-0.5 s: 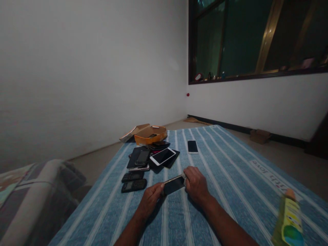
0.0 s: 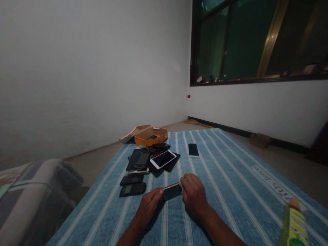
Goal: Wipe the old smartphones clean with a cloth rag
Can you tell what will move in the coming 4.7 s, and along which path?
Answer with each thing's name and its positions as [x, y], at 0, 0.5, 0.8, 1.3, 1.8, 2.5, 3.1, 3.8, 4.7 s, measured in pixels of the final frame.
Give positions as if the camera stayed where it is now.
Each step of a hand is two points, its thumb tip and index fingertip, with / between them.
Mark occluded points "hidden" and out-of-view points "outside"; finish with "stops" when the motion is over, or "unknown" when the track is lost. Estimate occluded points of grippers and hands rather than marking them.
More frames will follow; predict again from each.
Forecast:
gold-edged smartphone with black screen: [173, 191] [173, 191] [174, 191] [169, 195] [171, 191] [168, 180] [169, 181] [163, 183] [167, 182]
gray cloth rag: [182, 188] [179, 188] [186, 187] [171, 197] [180, 187] [175, 180] [175, 180] [165, 186] [171, 182]
left hand: [164, 189]/[168, 198] [163, 189]/[168, 198] [163, 190]/[165, 202] [167, 190]/[162, 204] [166, 183]/[163, 199] [162, 175]/[163, 187] stops
right hand: [186, 186]/[181, 189] [185, 189]/[178, 187] [192, 185]/[184, 182] [177, 196]/[168, 193] [187, 186]/[177, 182] [180, 178]/[171, 175] [180, 179]/[173, 177] [171, 183]/[162, 181] [177, 181]/[168, 177]

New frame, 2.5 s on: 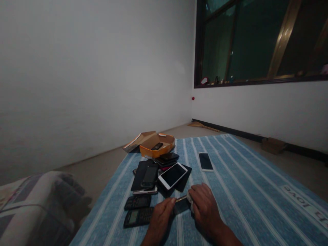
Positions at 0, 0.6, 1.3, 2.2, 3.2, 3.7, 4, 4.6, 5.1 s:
gold-edged smartphone with black screen: [183, 204] [184, 205] [178, 209] [182, 206] [186, 204] [179, 206] [178, 206] [185, 205] [179, 208]
gray cloth rag: [191, 203] [191, 204] [180, 213] [188, 207] [196, 200] [179, 212] [178, 212] [193, 203] [182, 210]
right hand: [197, 201]/[187, 197] [198, 202]/[189, 200] [187, 208]/[176, 206] [194, 205]/[183, 200] [202, 198]/[193, 194] [187, 210]/[176, 205] [185, 211]/[175, 207] [199, 201]/[190, 200] [190, 209]/[179, 205]

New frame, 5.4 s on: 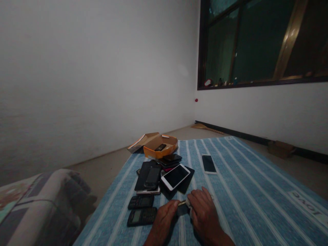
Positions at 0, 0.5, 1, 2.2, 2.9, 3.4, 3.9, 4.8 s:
gold-edged smartphone with black screen: [185, 207] [186, 207] [189, 204] stops
gray cloth rag: [190, 207] [193, 206] [202, 198] [207, 202] [205, 200] stops
left hand: [178, 201]/[182, 213] [178, 201]/[182, 214] [177, 201]/[181, 214] [177, 201]/[180, 213] [176, 201]/[179, 213] [177, 200]/[178, 214] [174, 200]/[175, 214] [176, 200]/[179, 211]
right hand: [196, 206]/[186, 202] [200, 205]/[189, 200] [206, 198]/[198, 191] [208, 193]/[202, 191] [206, 192]/[201, 187] [205, 193]/[200, 190] [205, 196]/[199, 195] [204, 193]/[199, 191]

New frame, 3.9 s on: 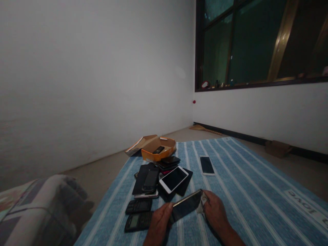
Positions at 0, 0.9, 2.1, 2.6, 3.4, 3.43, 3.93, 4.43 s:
right hand: [204, 199]/[198, 198] [203, 195]/[198, 193] [203, 194]/[198, 194] [203, 197]/[197, 197] [202, 193]/[198, 188] stops

